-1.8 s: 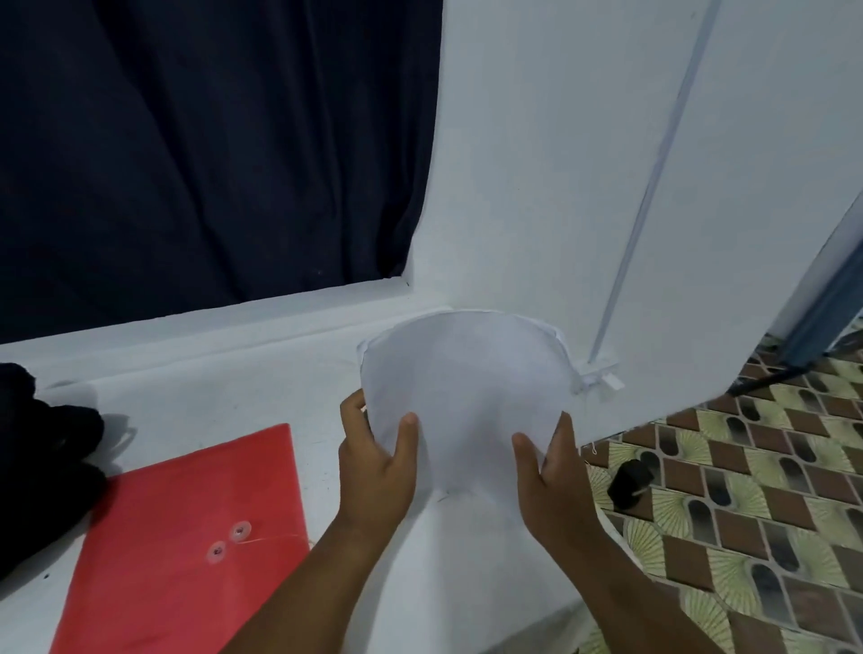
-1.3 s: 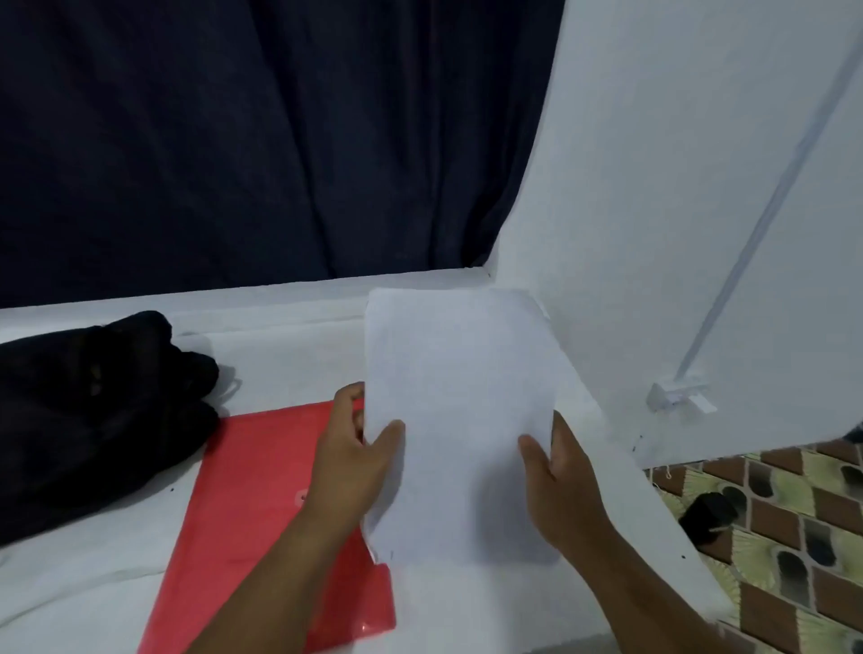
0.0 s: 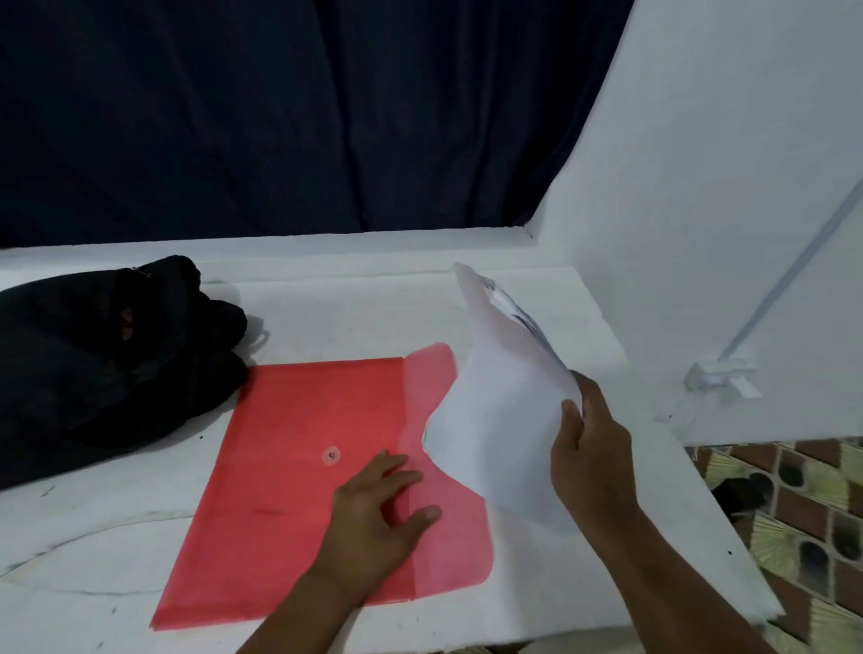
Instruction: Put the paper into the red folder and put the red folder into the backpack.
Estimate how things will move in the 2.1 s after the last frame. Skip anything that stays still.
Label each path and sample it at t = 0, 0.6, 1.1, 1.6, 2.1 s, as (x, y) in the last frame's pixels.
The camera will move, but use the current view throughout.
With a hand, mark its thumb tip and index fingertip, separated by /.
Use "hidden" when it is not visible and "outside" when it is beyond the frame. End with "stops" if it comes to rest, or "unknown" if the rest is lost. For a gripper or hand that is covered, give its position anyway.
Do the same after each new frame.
stack of white paper: (504, 405) (468, 457) (462, 465) (428, 461) (406, 487)
red plastic folder: (310, 483) (296, 472) (327, 475) (332, 474) (363, 497)
left hand: (438, 514)/(421, 471) (370, 460)/(354, 427) (402, 474)/(389, 438) (415, 472)/(398, 440) (294, 465)/(291, 448)
right hand: (571, 403)/(564, 374) (518, 413)/(502, 392) (503, 435)/(489, 413) (459, 442)/(473, 412) (467, 456)/(459, 443)

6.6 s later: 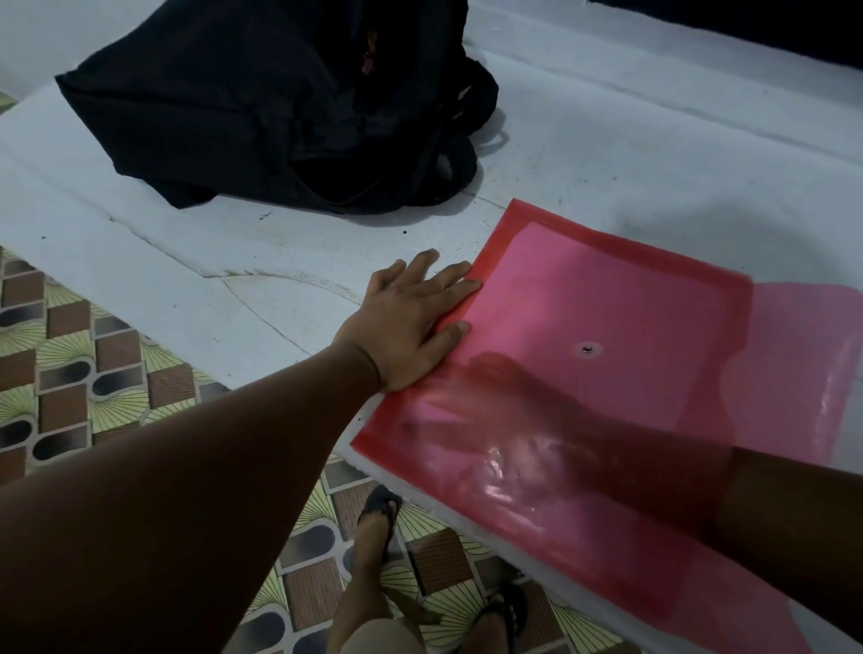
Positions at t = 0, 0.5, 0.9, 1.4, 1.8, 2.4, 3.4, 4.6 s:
red plastic folder: (573, 398) (566, 400) (558, 392) (552, 392) (543, 388) (551, 361) (557, 351) (554, 353)
left hand: (463, 321)/(473, 276) (463, 322)/(473, 276) (466, 325)/(476, 275) (470, 330)/(477, 274) (472, 334)/(476, 275) (491, 362)/(461, 278) (515, 312)/(543, 256) (513, 313)/(535, 260)

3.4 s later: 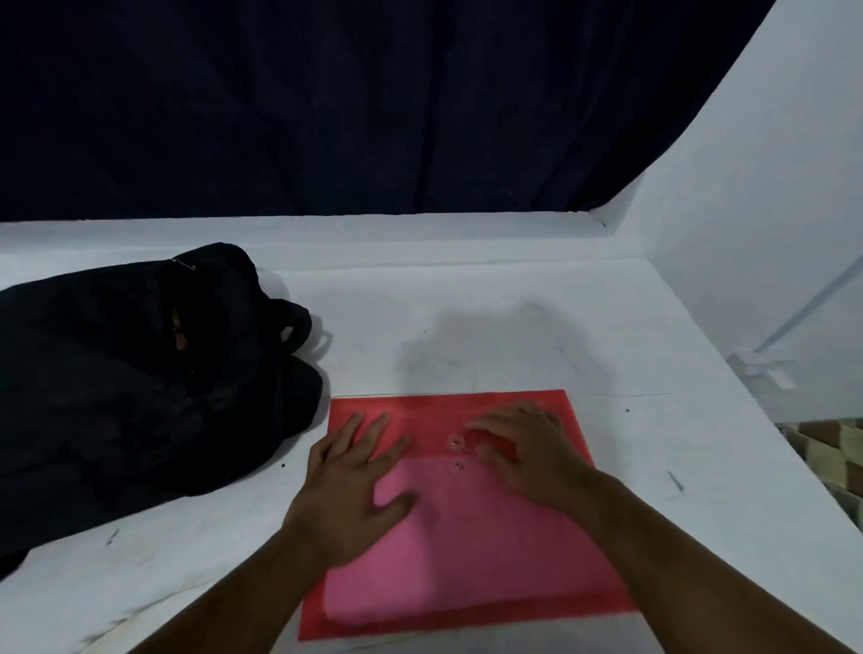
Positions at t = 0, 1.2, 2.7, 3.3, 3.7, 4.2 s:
right hand: (478, 447)/(461, 424) (490, 503)/(479, 478) (449, 434)/(450, 425) (476, 432)/(474, 436) (492, 478)/(472, 461) (459, 492)/(453, 499)

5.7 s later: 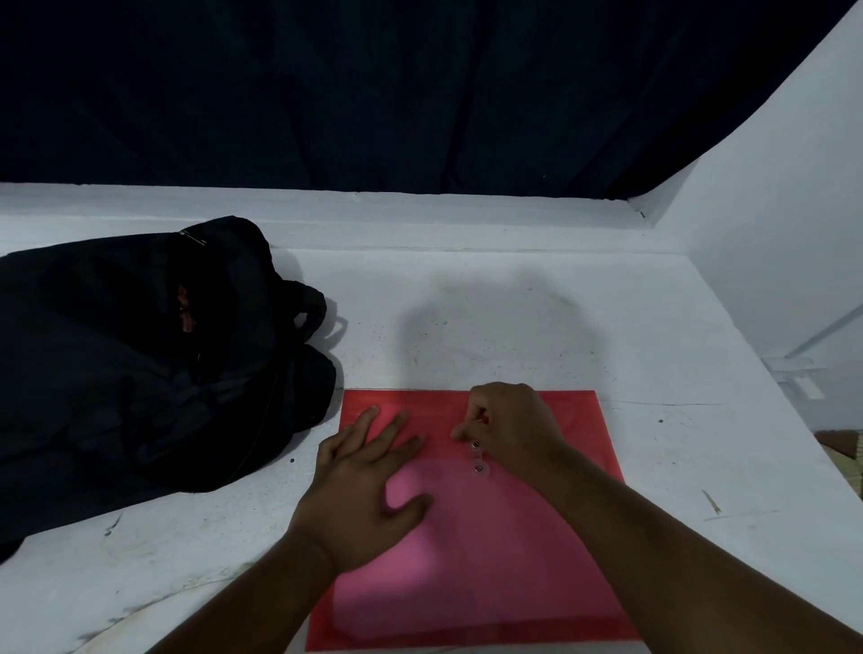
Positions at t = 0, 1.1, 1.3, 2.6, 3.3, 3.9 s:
red plastic folder: (479, 506) (477, 508) (477, 506) (476, 506) (475, 507) (466, 479)
left hand: (432, 497)/(425, 431) (431, 496)/(425, 430) (432, 495)/(426, 431) (431, 498)/(425, 433) (424, 492)/(422, 437) (226, 424)/(197, 379)
right hand: (450, 428)/(475, 430) (515, 452)/(506, 468) (503, 470)/(496, 485) (482, 496)/(484, 495) (464, 463)/(468, 469) (398, 464)/(393, 449)

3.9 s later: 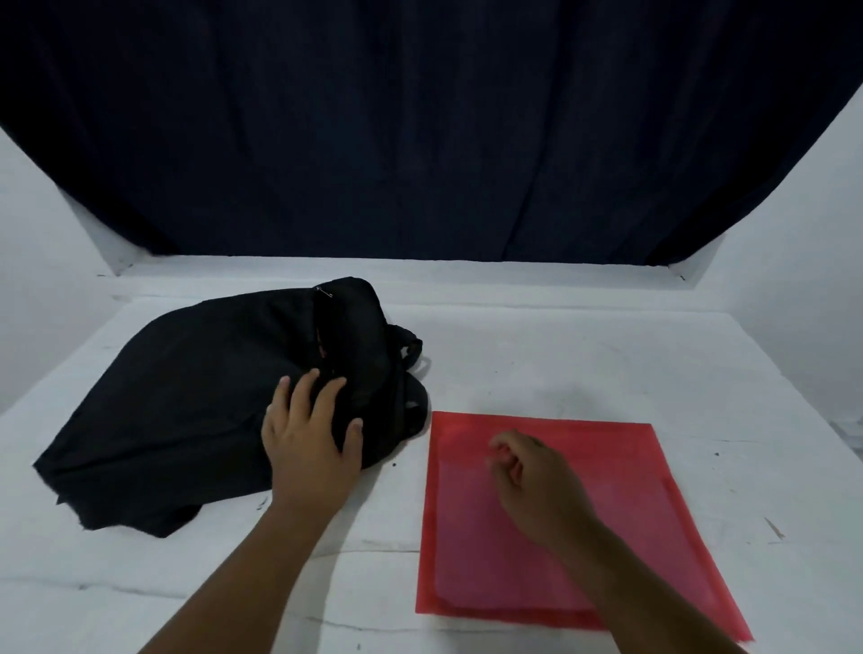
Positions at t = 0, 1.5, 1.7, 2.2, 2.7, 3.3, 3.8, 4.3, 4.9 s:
black backpack: (229, 402) (266, 460) (261, 454) (258, 458) (260, 463) (267, 461) (268, 459) (257, 460) (250, 459)
white power strip with cord: hidden (254, 473) (244, 476) (240, 479) (214, 514) (173, 493) (180, 490) (178, 487) (174, 495)
left hand: (361, 420)/(341, 386) (266, 466)/(232, 397) (237, 423)/(226, 376) (220, 433)/(251, 420) (222, 467)/(232, 491) (162, 440)/(209, 412) (171, 448)/(216, 421) (212, 473)/(228, 420) (198, 500)/(235, 425)
right hand: (488, 460)/(484, 449) (282, 379)/(273, 354) (313, 423)/(316, 387) (294, 484)/(291, 439) (254, 481)/(248, 447) (253, 454)/(233, 478) (223, 457)/(223, 449) (211, 544)/(213, 454) (198, 550)/(220, 459)

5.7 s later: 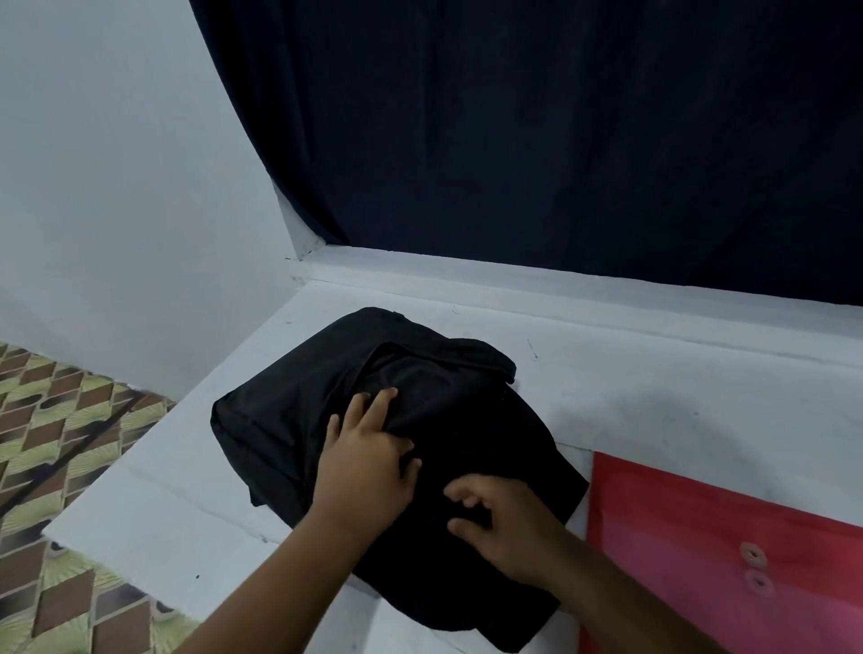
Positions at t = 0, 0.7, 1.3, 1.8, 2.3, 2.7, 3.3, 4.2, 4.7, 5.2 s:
stack of white paper: (748, 618) (748, 618) (748, 618) outside outside outside (842, 599) outside outside (703, 529)
red plastic folder: (744, 587) (744, 587) (744, 587) outside outside outside outside hidden outside (723, 505)
black backpack: (391, 458) (391, 445) (386, 445) (401, 453) (416, 446) (375, 447) (372, 443) (358, 431) (372, 428) (376, 422)
left hand: (422, 462)/(416, 454) (423, 440)/(412, 426) (491, 463)/(482, 462) (639, 584)/(609, 510) (620, 531)/(596, 478) (493, 487)/(484, 385) (431, 433)/(448, 437) (436, 450)/(426, 447) (422, 442)/(416, 446) (411, 431)/(411, 438)
right hand: (447, 518)/(439, 488) (514, 530)/(508, 509) (639, 551)/(640, 514) outside outside outside (789, 472)/(772, 430) (724, 485)/(708, 442) (730, 474)/(706, 442) (579, 448)/(571, 416)

